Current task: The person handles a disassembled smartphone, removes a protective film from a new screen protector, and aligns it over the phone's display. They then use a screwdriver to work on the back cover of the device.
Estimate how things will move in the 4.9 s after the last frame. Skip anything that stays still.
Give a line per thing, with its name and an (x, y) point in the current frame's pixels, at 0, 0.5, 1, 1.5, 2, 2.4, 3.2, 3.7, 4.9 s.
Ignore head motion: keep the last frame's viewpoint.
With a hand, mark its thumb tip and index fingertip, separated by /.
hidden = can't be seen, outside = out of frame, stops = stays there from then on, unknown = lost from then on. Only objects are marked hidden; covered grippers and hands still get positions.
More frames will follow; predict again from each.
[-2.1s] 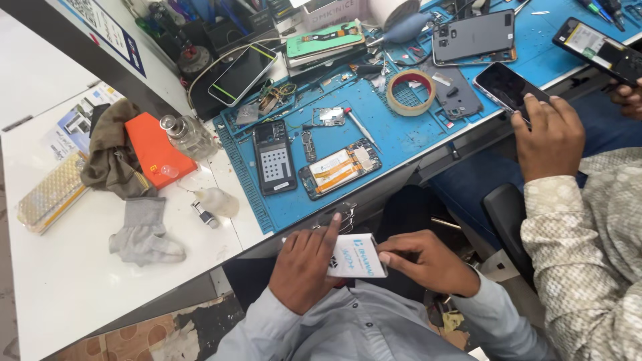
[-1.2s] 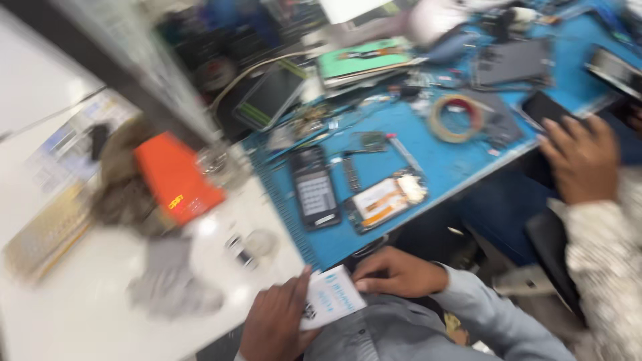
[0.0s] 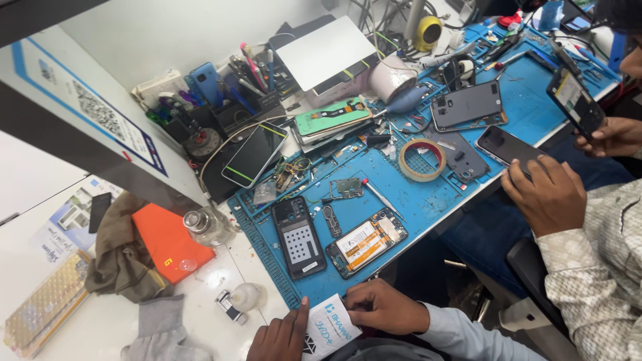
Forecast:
white Bhaiwad HD+ sleeve: (323, 331) (312, 328) outside (133, 316) hidden hidden hidden hidden hidden
black and silver phone frame: hidden (349, 296) (355, 260) (400, 203) (456, 182) (453, 192) (451, 250) (434, 245) (445, 242)
left hand: (294, 329)/(302, 301) (302, 350)/(288, 305) outside/(220, 329) (194, 316)/(158, 300) (229, 260)/(199, 245) (372, 270)/(364, 243) (421, 267)/(418, 253) (417, 265)/(411, 253) (423, 264)/(416, 250)
right hand: (347, 319)/(349, 320) (348, 296)/(338, 292) (383, 242)/(374, 241) (428, 226)/(424, 217) (490, 187)/(478, 184) (481, 198)/(469, 195) (468, 230)/(461, 220) (482, 223)/(482, 206) (467, 224)/(476, 208)

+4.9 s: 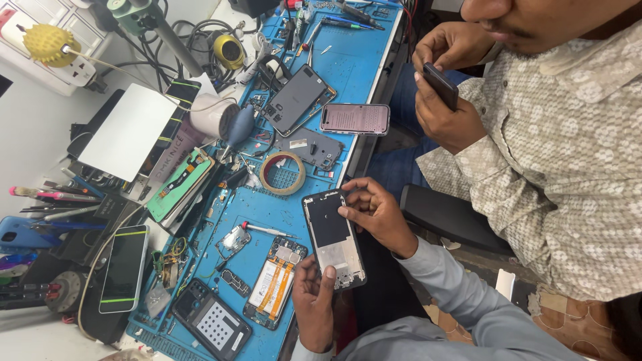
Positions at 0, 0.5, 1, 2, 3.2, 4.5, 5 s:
black and silver phone frame: (334, 240) (337, 238) (339, 238) (314, 69) (347, 62) stops
dark grey phone back cover: (295, 97) (295, 97) (295, 97) (295, 97) (291, 95) (339, 50) (316, 68)
left hand: (331, 268)/(323, 256) (334, 267)/(327, 254) (336, 267)/(329, 255) (316, 298)/(294, 278) (323, 297)/(301, 276) (324, 301)/(302, 281) (321, 306)/(300, 284)
right hand: (343, 211)/(344, 189) (345, 211)/(344, 188) (347, 210)/(346, 189) (330, 52)/(322, 53) (304, 54)/(307, 48) (367, 23)/(369, 17) (319, 141)/(318, 124)

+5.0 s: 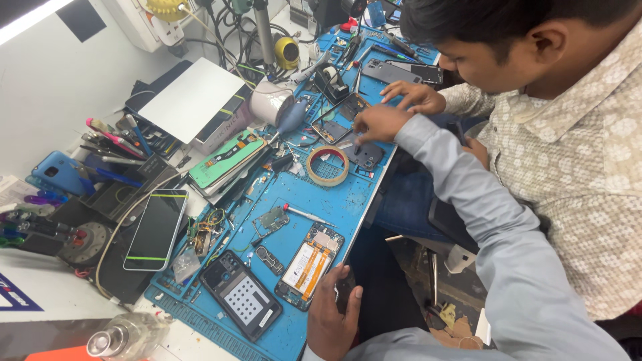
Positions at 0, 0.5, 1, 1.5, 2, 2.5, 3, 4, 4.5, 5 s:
pale blue back panel with grey inside: (361, 152) (361, 152) (355, 149) (343, 130) (339, 127) (322, 144) (325, 146) (328, 143) (310, 158) (279, 180)
left hand: (357, 290)/(339, 266) (361, 286)/(342, 263) (360, 287)/(341, 263) (361, 285)/(341, 262) (362, 285)/(342, 262) (360, 284)/(339, 260) (360, 282)/(339, 260) (362, 282)/(340, 258) (362, 298)/(341, 273) outside
right hand: (359, 145)/(358, 131) (343, 139)/(336, 128) (358, 163)/(356, 143) (357, 129)/(353, 123) (362, 119)/(357, 113) (350, 134)/(344, 129) (346, 131)/(345, 130) (342, 136)/(348, 130) (335, 164)/(338, 161) (323, 223)/(303, 215)

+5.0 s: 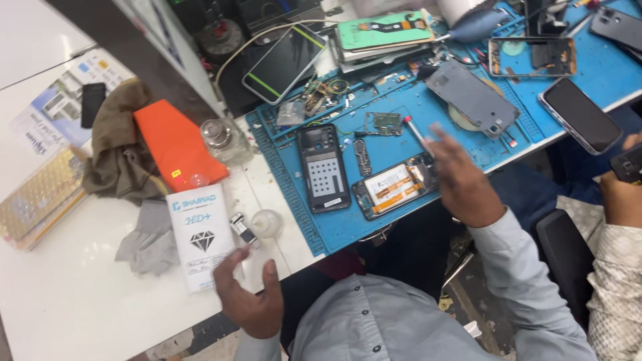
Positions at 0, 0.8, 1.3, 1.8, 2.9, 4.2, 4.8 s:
white Bhaiwad HD+ sleeve: (202, 238) (202, 238) (202, 238) (207, 221) (160, 163) (170, 163) (170, 163)
small plastic squeeze bottle: (266, 224) (96, 287) (109, 295) (106, 293) (106, 293) (106, 293) (14, 320)
clear glass bottle with metal cap: (226, 141) (226, 141) (226, 141) (226, 141) (226, 141) (197, 131) (160, 130)
left hand: (271, 259)/(241, 250) (138, 263)/(71, 270) (143, 273)/(47, 313) (240, 223)/(159, 219) (145, 167)/(92, 153) (164, 192)/(135, 185) (44, 297)/outside
right hand: (437, 166)/(426, 145) (463, 154)/(460, 151) (462, 150)/(452, 147) (470, 158)/(462, 149) (424, 171)/(422, 168) (215, 150)/(222, 92) (183, 146)/(176, 84)

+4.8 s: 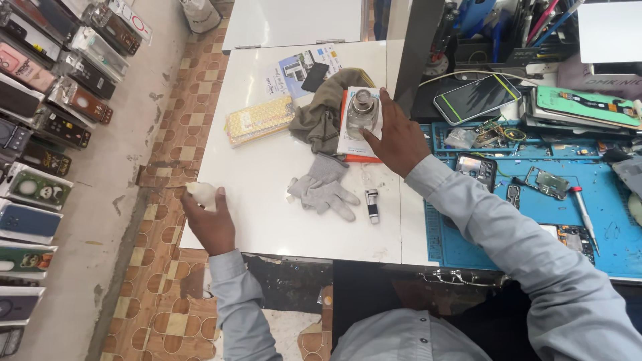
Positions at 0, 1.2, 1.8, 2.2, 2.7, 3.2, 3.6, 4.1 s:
small black and white glue tube: (372, 206) (405, 188) (412, 171) stops
olive brown cloth: (323, 110) (332, 106) (337, 102) stops
grey work glove: (325, 188) (325, 188) (325, 188) (333, 187) (347, 175) (380, 181) stops
bubble-wrapped yellow phone part: (260, 119) (260, 119) (251, 123) (270, 119) (288, 179) (302, 200) (307, 202) (307, 202)
left hand: (222, 189)/(189, 184) (318, 135)/(313, 109) (304, 75)/(293, 66) (292, 125)/(266, 107) (316, 193)/(308, 163) (443, 345)/(456, 331) (435, 349)/(424, 322) (396, 326)/(390, 304)
right hand: (363, 133)/(387, 88) (399, 208)/(395, 187) (413, 199)/(412, 170) (338, 243)/(329, 214) (353, 211)/(347, 184) (327, 230)/(329, 183) (357, 218)/(354, 172) (389, 322)/(360, 285)

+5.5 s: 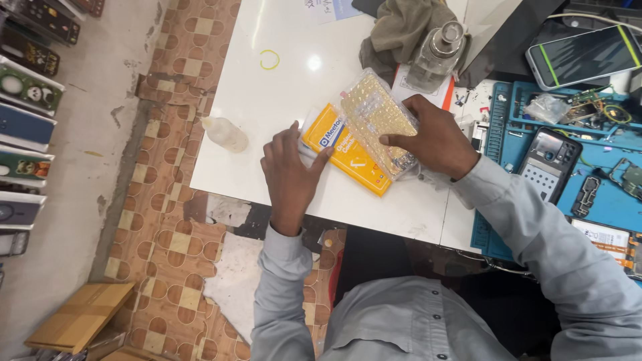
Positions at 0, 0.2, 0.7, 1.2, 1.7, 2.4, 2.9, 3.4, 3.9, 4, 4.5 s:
bubble-wrapped yellow phone part: (381, 122) (398, 115) (408, 105) (424, 152) (429, 166) (435, 173) stops
yellow Meetoo envelope: (346, 152) (347, 146) (352, 152) (415, 224) (404, 232) (427, 255) (428, 262) (409, 255) (439, 275) (454, 277) (411, 280)
phone screen with yellow film: hidden hidden hidden hidden hidden hidden hidden hidden (485, 277) (484, 269) (509, 244)
left hand: (329, 151)/(296, 124) (320, 145)/(300, 129) (329, 162)/(317, 149) (431, 247)/(428, 213) (421, 233)/(413, 187) (441, 283)/(444, 214) (430, 290)/(456, 225) (403, 280)/(443, 204) (442, 316)/(457, 241) (462, 317)/(471, 249) (427, 284)/(440, 261)
right hand: (384, 142)/(406, 116) (397, 129)/(412, 108) (417, 121)/(422, 100) (427, 181)/(440, 164) (436, 179)/(459, 149) (478, 274)/(489, 259) (483, 302)/(471, 290) (474, 280)/(470, 269) (487, 285)/(496, 277) (499, 278)/(503, 272) (577, 242)/(569, 235)

